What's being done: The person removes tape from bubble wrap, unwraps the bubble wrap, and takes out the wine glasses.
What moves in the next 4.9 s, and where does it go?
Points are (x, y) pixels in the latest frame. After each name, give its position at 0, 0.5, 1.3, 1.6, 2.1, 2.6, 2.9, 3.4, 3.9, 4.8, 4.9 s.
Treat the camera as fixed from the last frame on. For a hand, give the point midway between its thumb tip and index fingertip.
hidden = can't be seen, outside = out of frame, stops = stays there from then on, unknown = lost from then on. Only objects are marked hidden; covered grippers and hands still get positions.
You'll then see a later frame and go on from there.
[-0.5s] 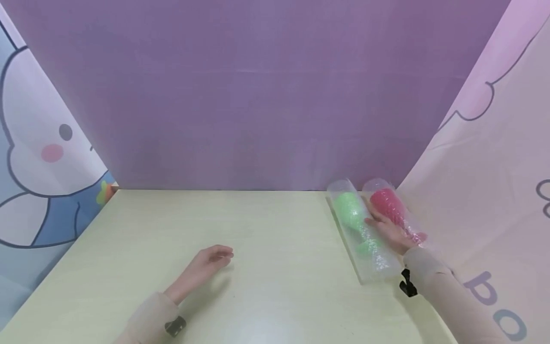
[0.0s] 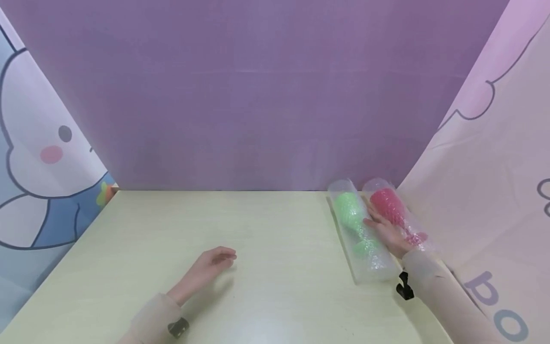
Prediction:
green plastic wine glass: (353, 219) (346, 221) (325, 226) (318, 228) (305, 232) (294, 233) (291, 232) (282, 230) (272, 229) stops
clear bubble wrap sheet: (358, 232) (352, 234) (329, 240) (321, 244) (308, 249) (297, 250) (294, 250) (282, 248) (273, 247) stops
left hand: (232, 256) (233, 257) (235, 258) (241, 256) (262, 249) (281, 237) (283, 238) (271, 235) unknown
right hand: (364, 212) (358, 215) (338, 222) unknown

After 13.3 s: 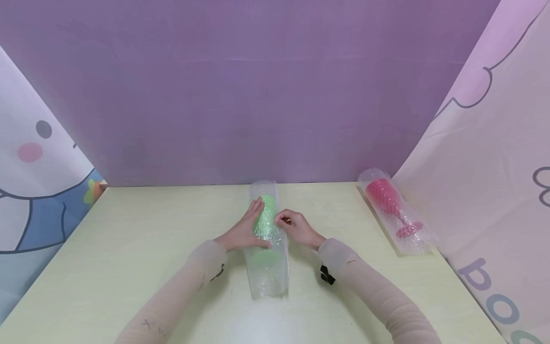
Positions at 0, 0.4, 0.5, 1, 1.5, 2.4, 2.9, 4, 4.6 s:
right hand: (274, 223) (274, 223) (274, 223) (280, 220) (292, 221) (288, 220) (284, 233) stops

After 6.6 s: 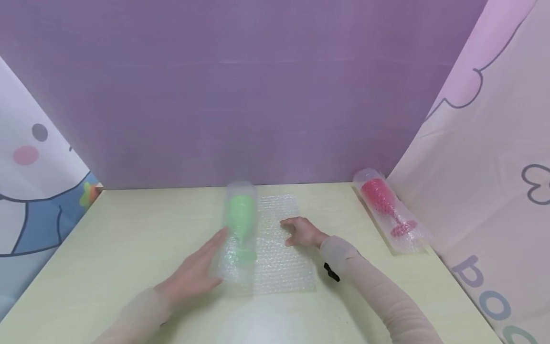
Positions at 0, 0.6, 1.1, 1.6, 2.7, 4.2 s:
clear bubble wrap sheet: (260, 241) (254, 242) (248, 242) (243, 243) (238, 243) (234, 243)
left hand: (221, 255) (204, 255) (192, 254) (179, 256) (160, 262) (162, 266)

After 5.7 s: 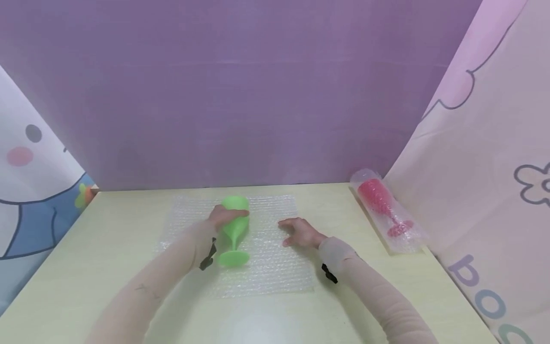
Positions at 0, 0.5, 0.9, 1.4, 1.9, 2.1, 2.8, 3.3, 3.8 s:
green plastic wine glass: (235, 226) (238, 225) (238, 225) (236, 225) (234, 225) (233, 224) (219, 231) (170, 216) (118, 202)
left hand: (234, 212) (236, 210) (236, 211) (235, 210) (233, 209) (233, 208) (218, 211) (166, 198) (103, 187)

